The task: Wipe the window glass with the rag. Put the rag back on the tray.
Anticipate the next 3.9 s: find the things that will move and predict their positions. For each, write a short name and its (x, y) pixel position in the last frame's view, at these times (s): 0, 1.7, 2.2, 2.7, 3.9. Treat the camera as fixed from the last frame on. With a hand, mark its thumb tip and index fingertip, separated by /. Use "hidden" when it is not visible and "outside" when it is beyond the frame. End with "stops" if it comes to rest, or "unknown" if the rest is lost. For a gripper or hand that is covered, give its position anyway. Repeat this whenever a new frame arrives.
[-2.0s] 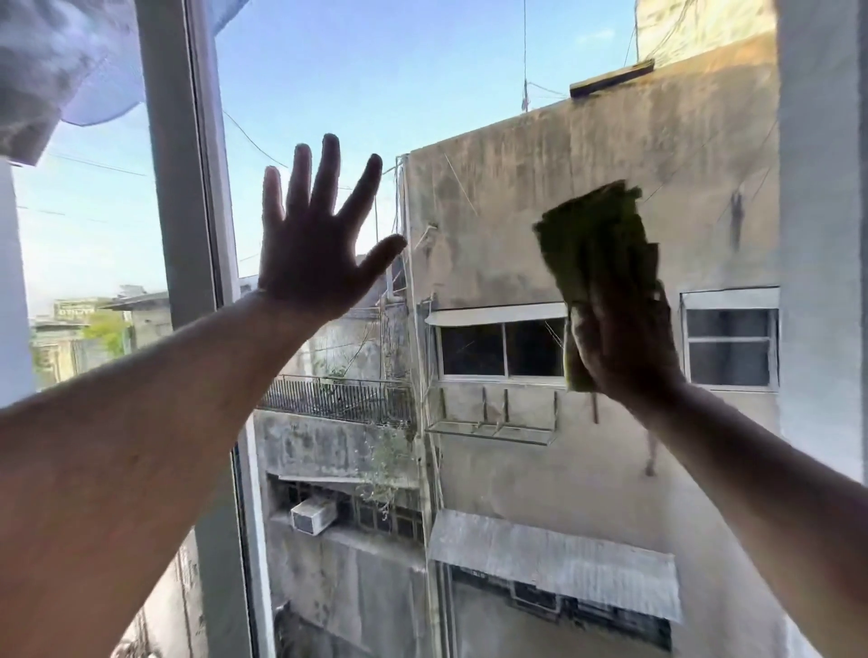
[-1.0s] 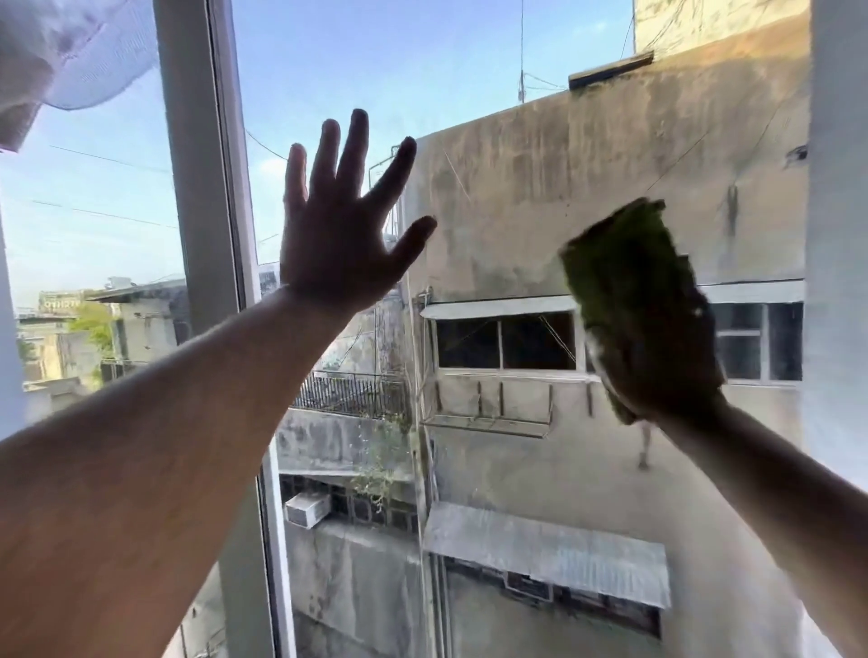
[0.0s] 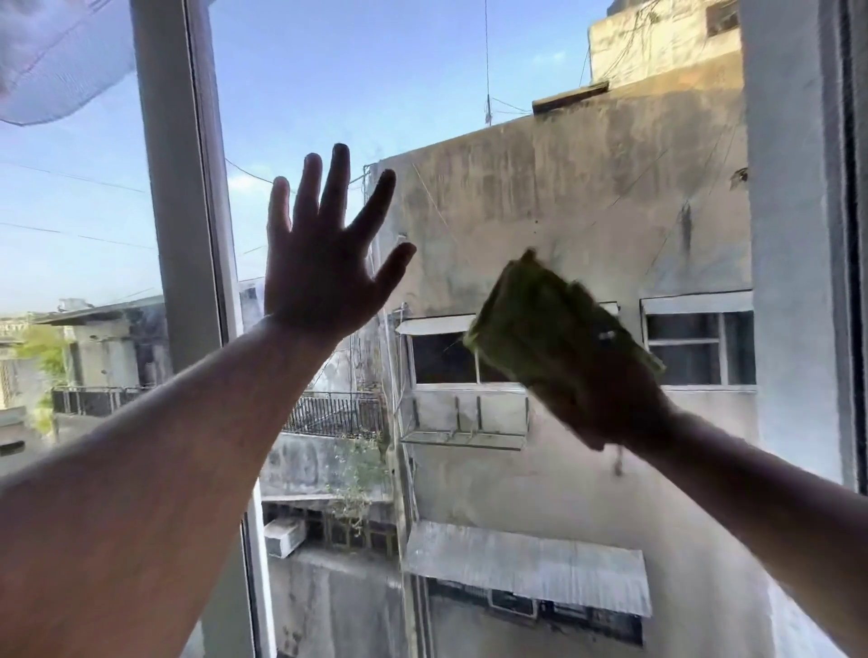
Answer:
green folded rag: (556, 336) (681, 238) (582, 350) (478, 468) hidden
left hand: (407, 245)/(382, 172) (447, 237)/(442, 171) (448, 240)/(440, 176) (459, 299)/(443, 244) unknown
right hand: (530, 365)/(518, 314) (640, 274)/(632, 216) unknown

